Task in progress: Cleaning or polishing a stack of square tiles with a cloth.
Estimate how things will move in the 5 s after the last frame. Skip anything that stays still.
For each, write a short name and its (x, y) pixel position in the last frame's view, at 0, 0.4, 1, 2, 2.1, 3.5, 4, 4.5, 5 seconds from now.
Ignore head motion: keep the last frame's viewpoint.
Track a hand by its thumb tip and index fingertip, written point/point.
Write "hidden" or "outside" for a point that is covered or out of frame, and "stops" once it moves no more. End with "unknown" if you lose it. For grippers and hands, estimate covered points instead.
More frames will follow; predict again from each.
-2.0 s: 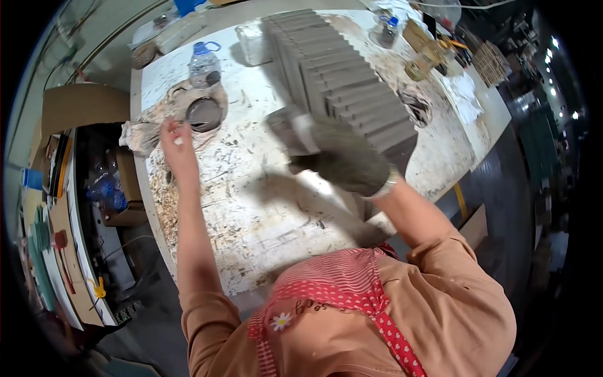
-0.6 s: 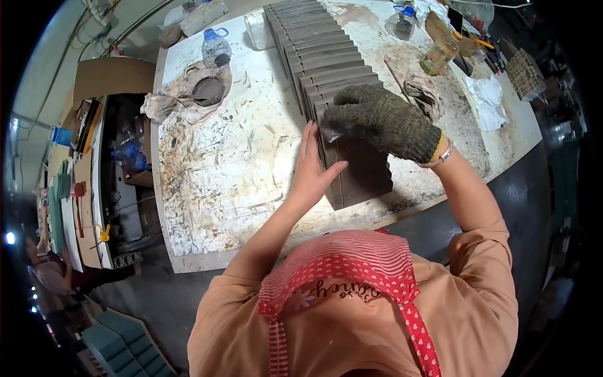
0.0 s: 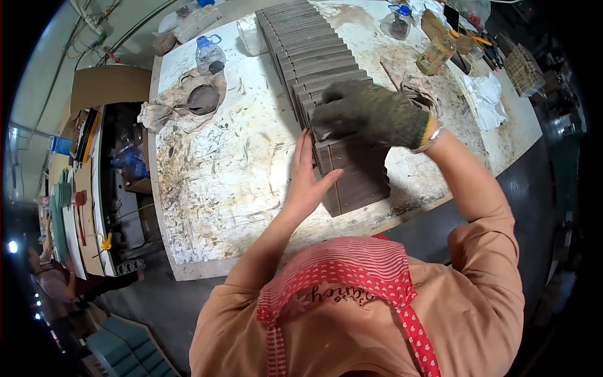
small grey sanding pad: (322, 135) (350, 101) (318, 110) (327, 79) (316, 83) (357, 89) (354, 87) (371, 83) (288, 79)
right hand: (343, 123)/(325, 118) (376, 98)/(360, 88) (331, 103)/(317, 98) (348, 83)/(338, 69) (335, 89)/(324, 70) (367, 98)/(353, 87) (375, 91)/(352, 81) (385, 84)/(368, 73) (314, 81)/(300, 70)

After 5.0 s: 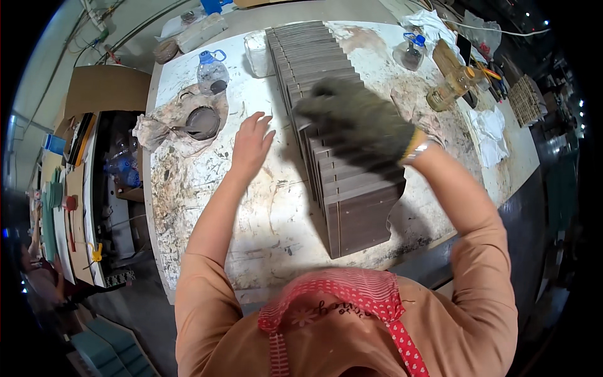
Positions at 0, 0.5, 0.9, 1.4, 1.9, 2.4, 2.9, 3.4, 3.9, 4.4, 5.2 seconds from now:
small grey sanding pad: (303, 121) (308, 132) (330, 121) (325, 106) (304, 117) (296, 102) (301, 107) (313, 95) (358, 85) (371, 73) hidden
left hand: (271, 134)/(266, 118) (272, 144)/(268, 128) (271, 145)/(268, 130) (272, 145)/(267, 129) (272, 145)/(268, 129) (277, 126)/(273, 108) (277, 128)/(272, 112) stops
right hand: (331, 125)/(317, 111) (328, 130)/(312, 122) (349, 124)/(330, 113) (346, 112)/(329, 97) (326, 115)/(311, 107) (317, 103)/(302, 86) (322, 106)/(305, 98) (332, 93)/(317, 84) (372, 86)/(358, 80) (368, 70)/(360, 67) (324, 72)/(316, 67)

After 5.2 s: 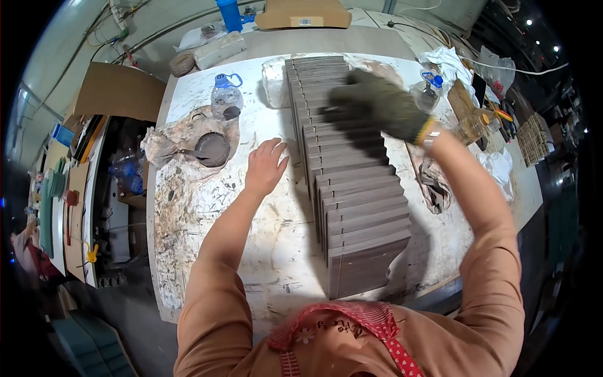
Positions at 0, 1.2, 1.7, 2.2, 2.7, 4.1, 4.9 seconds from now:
small grey sanding pad: hidden (354, 106) (336, 101) (318, 97) (300, 94) (310, 67) (344, 61)
right hand: (341, 117)/(333, 109) (351, 101)/(353, 105) (379, 92)/(374, 88) (344, 93)/(343, 93) (319, 95)/(303, 86) (319, 70)/(315, 66) (336, 61)/(336, 59)

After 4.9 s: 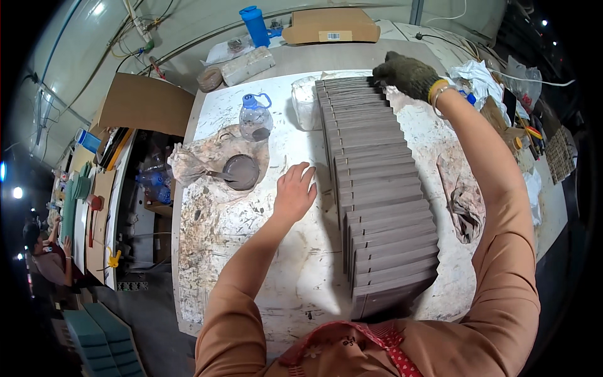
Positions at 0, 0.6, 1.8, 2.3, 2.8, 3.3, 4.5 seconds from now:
small grey sanding pad: (379, 81) (334, 82) (383, 84) (366, 124) (410, 130) (393, 165) (227, 207)
left hand: (312, 187)/(312, 169) (313, 187)/(312, 170) (309, 188)/(308, 169) (305, 189)/(305, 171) (308, 187)/(307, 168) (310, 187)/(312, 167) (296, 306)/(301, 305)
right hand: (371, 81)/(371, 78) (355, 80)/(347, 78) (388, 88)/(379, 80) (385, 115)/(378, 110) (412, 134)/(406, 130) (412, 163)/(397, 152) (261, 258)/(253, 237)

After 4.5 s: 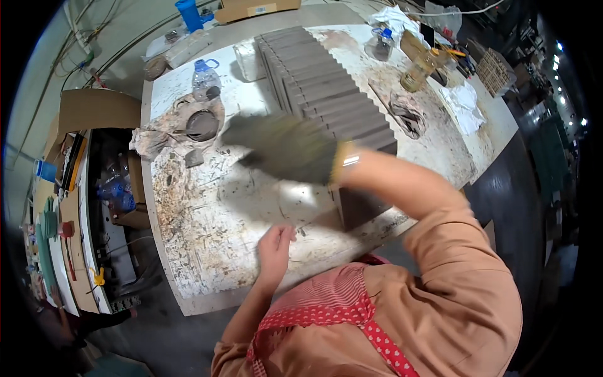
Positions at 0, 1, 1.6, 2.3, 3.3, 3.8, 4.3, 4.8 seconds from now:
stained pinkish-white wiping cloth: (405, 114) (415, 134) (428, 104) (427, 97) (349, 98) (354, 111) (271, 153) (371, 121)
left hand: (287, 230)/(290, 230) (351, 183)/(313, 162) (353, 182)/(312, 157) (357, 185)/(315, 158) (351, 174)/(310, 147) (349, 174)/(308, 145) (351, 177)/(340, 160) (331, 146)/(324, 121)
right hand: (245, 155)/(234, 139) (414, 137)/(411, 121) (426, 109)/(424, 89) (425, 94)/(419, 80) (351, 109)/(344, 89) (376, 119)/(359, 108) (299, 157)/(277, 139) (385, 129)/(373, 108)

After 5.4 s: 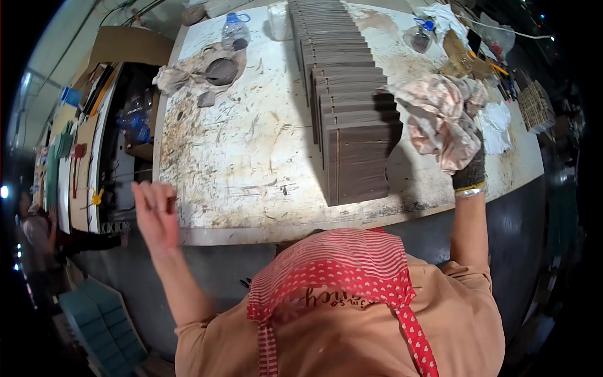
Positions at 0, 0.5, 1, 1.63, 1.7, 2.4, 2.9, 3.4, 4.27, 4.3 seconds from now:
stained pinkish-white wiping cloth: (441, 117) (456, 85) (350, 71) (374, 70) (327, 101) (338, 96) (339, 100) (306, 68) (339, 83) (342, 83)
left hand: (133, 185)/(147, 209) (179, 213)/(172, 196) (340, 109)/(307, 80) (263, 106)/(264, 88) (298, 115)/(292, 92) (338, 92)/(347, 79) (346, 92)/(351, 82) (308, 60)/(308, 45) (345, 69)/(344, 57) (346, 69)/(347, 57)
right hand: (439, 126)/(441, 98) (476, 95)/(461, 75) (371, 93)/(351, 69) (370, 71)/(359, 57) (339, 94)/(329, 70) (366, 115)/(384, 93) (366, 117)/(379, 99) (367, 102)/(381, 87) (353, 88)/(367, 82) (354, 86)/(370, 78)

